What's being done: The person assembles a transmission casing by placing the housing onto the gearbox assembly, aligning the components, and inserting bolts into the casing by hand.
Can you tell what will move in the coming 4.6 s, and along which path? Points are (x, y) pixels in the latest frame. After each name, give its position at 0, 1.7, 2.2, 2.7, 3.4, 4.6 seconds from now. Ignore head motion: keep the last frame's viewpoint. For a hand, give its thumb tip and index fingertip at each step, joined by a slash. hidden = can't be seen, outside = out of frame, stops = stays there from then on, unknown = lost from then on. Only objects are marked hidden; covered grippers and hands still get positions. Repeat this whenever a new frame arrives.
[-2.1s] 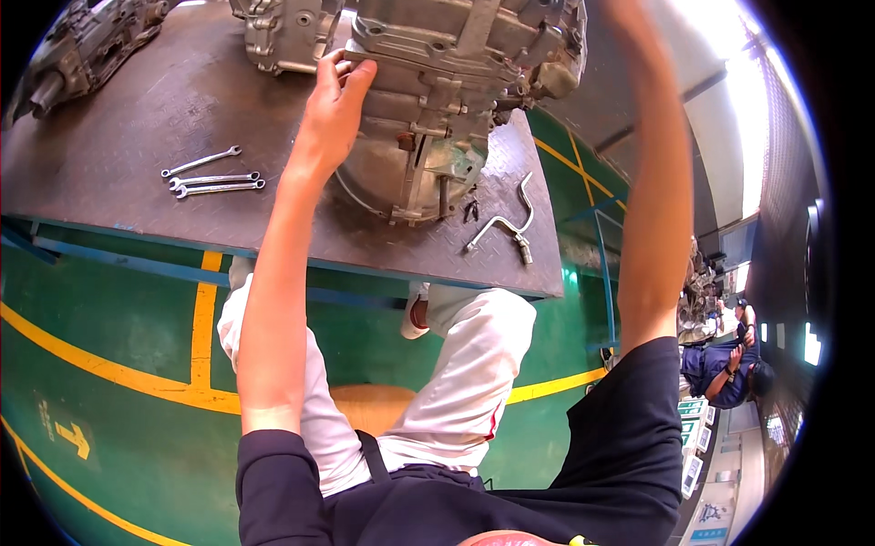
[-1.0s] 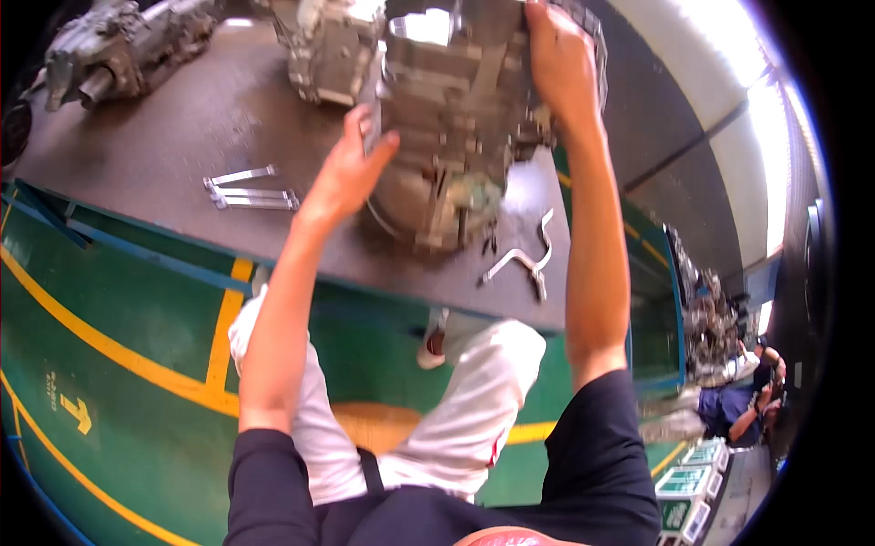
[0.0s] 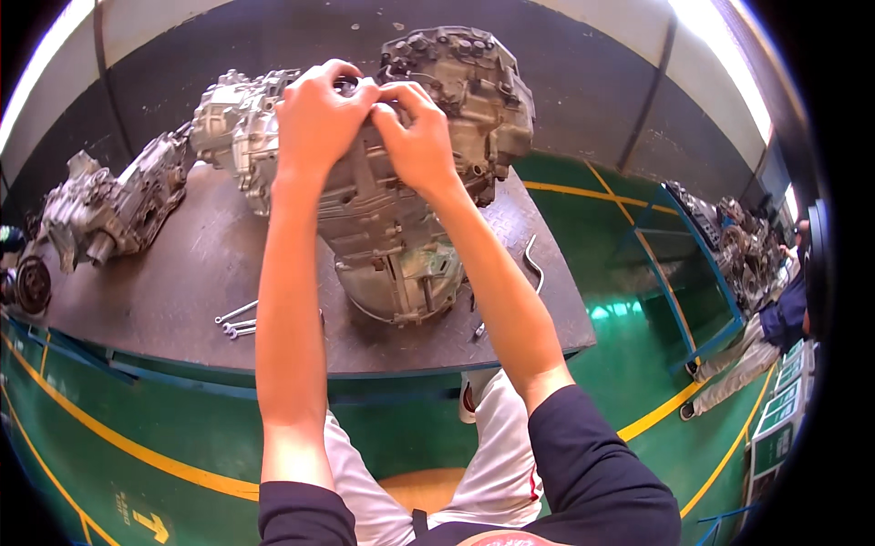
metal gearbox assembly with end housing: (380, 205) (334, 210) (381, 207) (362, 209) (355, 204) (337, 199)
left hand: (369, 83)/(353, 76) (306, 81)/(297, 67) unknown
right hand: (377, 108)/(378, 97) (365, 96)/(360, 98) (357, 88)/(361, 85) (351, 98)/(354, 97) (403, 154)/(410, 126) (506, 278)/(510, 276)

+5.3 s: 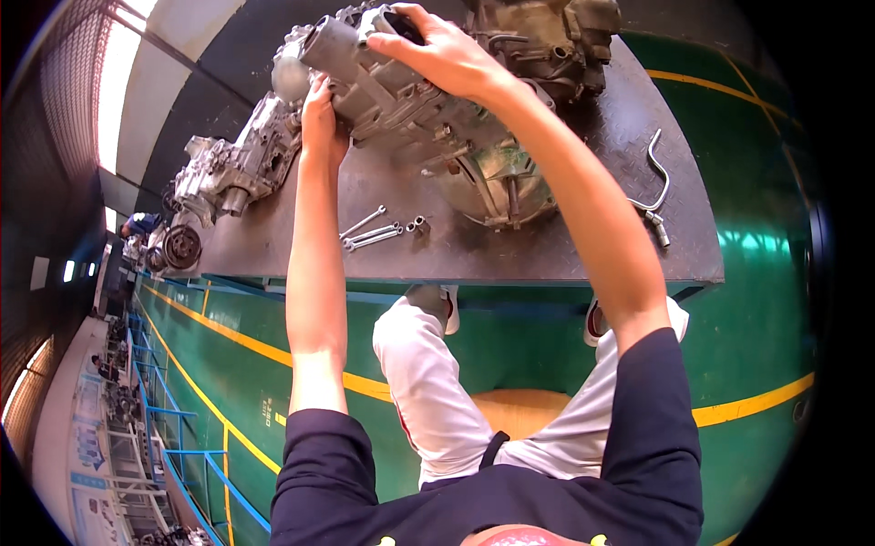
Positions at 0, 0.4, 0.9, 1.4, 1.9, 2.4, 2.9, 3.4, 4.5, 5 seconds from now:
small dark bolt: (585, 204) (585, 204) (585, 204) (585, 204) (579, 189) (565, 152) (364, 93) (380, 89) (385, 110) hidden
small dark bolt: (594, 201) (594, 201) (594, 201) (594, 201) (584, 188) (594, 129) hidden hidden hidden hidden
left hand: (332, 84)/(342, 63) (324, 86)/(344, 71) (312, 112)/(342, 107) (399, 184)/(395, 177) (407, 198)/(397, 185) (398, 193)/(386, 182) (411, 197)/(398, 184) (402, 200)/(389, 187) (412, 201)/(399, 187) (417, 208)/(404, 194)
right hand: (383, 31)/(405, 1) (387, 37)/(405, 6) (431, 61)/(442, 21) (657, 209)/(658, 204) (575, 203)/(594, 186) (575, 123)/(567, 124) (379, 80)/(399, 71) (396, 83)/(411, 68) (391, 130)/(384, 91) (416, 123)/(430, 95)

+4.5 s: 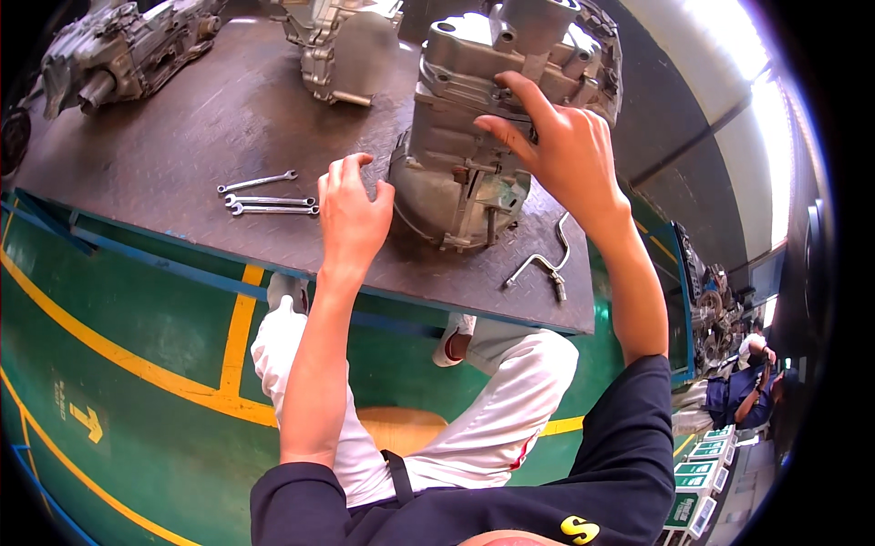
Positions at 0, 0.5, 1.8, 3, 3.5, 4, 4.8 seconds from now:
metal gearbox assembly with end housing: (479, 130) (479, 130) (454, 112) (443, 122) (410, 114) (389, 108) (423, 130)
left hand: (380, 183)/(366, 160) (376, 193)/(363, 169) (463, 174)/(388, 115) (406, 170)/(396, 101) (360, 145)/(361, 117) (368, 149)/(361, 131) (392, 144)/(383, 124)
right hand: (494, 115)/(516, 78) (526, 131)/(546, 117) (507, 113)/(506, 104) (511, 168)/(506, 158) (475, 184)/(480, 162) (508, 148)/(500, 146) (425, 205)/(479, 173)

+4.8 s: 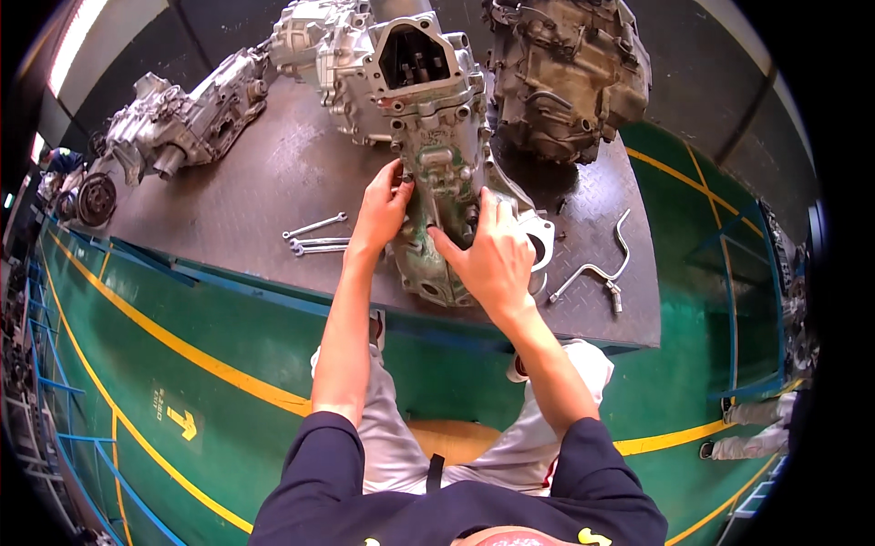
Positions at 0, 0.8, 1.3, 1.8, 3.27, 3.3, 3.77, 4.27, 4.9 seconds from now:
metal gearbox assembly with end housing: (437, 161) (454, 155) (447, 155) (415, 144) (450, 149) (450, 151) (455, 152) (487, 175) (487, 175)
left hand: (412, 181)/(404, 162) (362, 133)/(377, 131) (373, 80)/(390, 65) (319, 129)/(336, 111) (373, 111)/(397, 96) (372, 116)/(397, 100) (379, 155)/(396, 132) (329, 174)/(359, 149) (239, 216)/(255, 206)
right hand: (437, 236)/(489, 195) (504, 229)/(515, 174) (493, 190)/(501, 200) (518, 150)/(516, 162) (517, 188)/(526, 161) (517, 190)/(525, 163) (501, 166)/(485, 156) (543, 176)/(529, 177) (449, 395)/(449, 398)

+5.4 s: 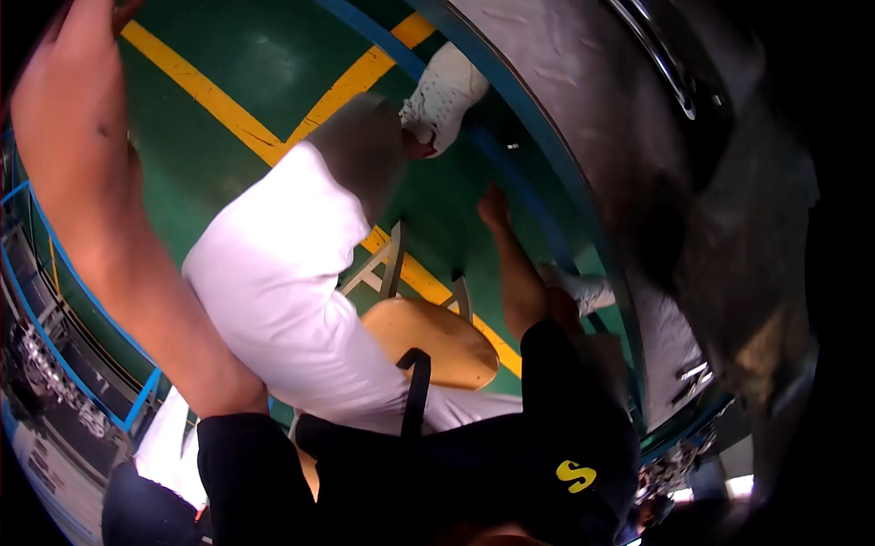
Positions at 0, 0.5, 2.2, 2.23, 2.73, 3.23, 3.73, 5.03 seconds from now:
right hand: (478, 196)/(481, 186) (532, 148)/(531, 146) (723, 331)/(723, 336) (719, 325)/(720, 330) (744, 353)/(742, 347) unknown

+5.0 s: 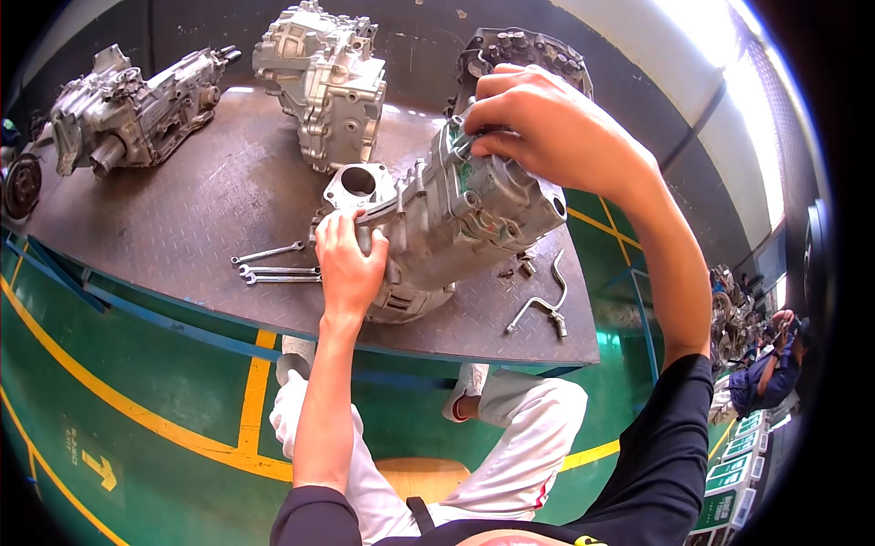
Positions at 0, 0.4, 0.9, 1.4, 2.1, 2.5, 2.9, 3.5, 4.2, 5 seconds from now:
metal gearbox assembly with end housing: (451, 216) (451, 216) (451, 216) (451, 216) (451, 216) (463, 206) (449, 210) (391, 184) (421, 199) (450, 202)
small dark bolt: (506, 273) (506, 273) (506, 273) (506, 273) (506, 273) (506, 273) (506, 273) (506, 273) (507, 278) (515, 217)
left hand: (375, 234)/(360, 211) (370, 235)/(354, 212) (374, 235)/(357, 213) (409, 230)/(392, 202) (410, 225)/(394, 195) (427, 183)/(415, 151) (471, 180)/(460, 110) (386, 150)/(382, 108) (426, 171)/(422, 125) (457, 186)/(452, 130)
right hand: (489, 146)/(480, 129) (483, 145)/(485, 137) (495, 182)/(493, 154) (535, 77)/(522, 81) (521, 59)/(509, 50) (523, 76)/(499, 70) (522, 74)/(509, 86) (551, 324)/(559, 308) (505, 286)/(502, 278) (541, 257)/(530, 229)

